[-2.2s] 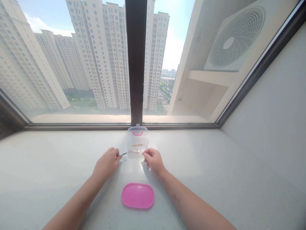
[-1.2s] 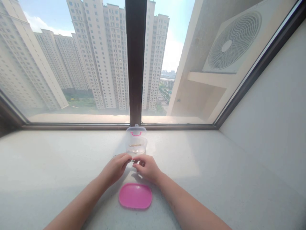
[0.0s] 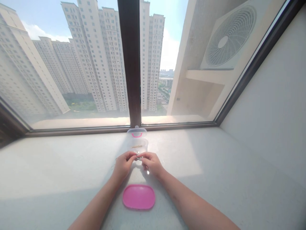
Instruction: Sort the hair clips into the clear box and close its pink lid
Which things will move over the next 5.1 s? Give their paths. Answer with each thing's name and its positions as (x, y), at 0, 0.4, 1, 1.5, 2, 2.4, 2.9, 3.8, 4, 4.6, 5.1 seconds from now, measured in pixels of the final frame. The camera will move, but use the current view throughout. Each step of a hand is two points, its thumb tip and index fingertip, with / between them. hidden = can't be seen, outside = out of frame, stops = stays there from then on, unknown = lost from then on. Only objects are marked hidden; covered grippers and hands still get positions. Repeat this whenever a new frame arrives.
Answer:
black snap hair clip: (141, 159) (140, 165) (142, 160) (143, 160) (142, 158) stops
left hand: (137, 156)/(138, 157) (137, 155)/(138, 157) (134, 155)/(137, 155) (137, 158)/(140, 153) (140, 157)/(140, 153) (141, 157)/(139, 158) (139, 159)/(139, 157) (141, 165)/(141, 158) stops
right hand: (142, 160)/(137, 159) (144, 167)/(137, 163) (140, 161)/(139, 161) (141, 156)/(141, 159) (140, 159)/(141, 161) (141, 157)/(142, 160) (142, 160)/(141, 159) (143, 164)/(144, 161) (141, 164)/(144, 162) (141, 162)/(145, 158) (142, 165)/(141, 157)

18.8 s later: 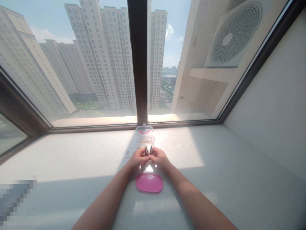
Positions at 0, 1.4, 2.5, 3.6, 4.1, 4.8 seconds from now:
left hand: (151, 158)/(151, 155) (151, 159)/(151, 155) (150, 159)/(150, 155) (148, 159)/(148, 151) (146, 162)/(147, 153) (145, 161)/(144, 154)

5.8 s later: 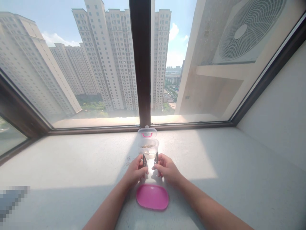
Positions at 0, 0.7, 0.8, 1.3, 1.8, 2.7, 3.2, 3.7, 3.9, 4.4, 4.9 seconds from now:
right hand: (154, 166)/(155, 163) (156, 169)/(157, 168) (156, 169)/(156, 169) (157, 169)/(157, 169) (156, 170)/(156, 170) (157, 168)/(156, 164) stops

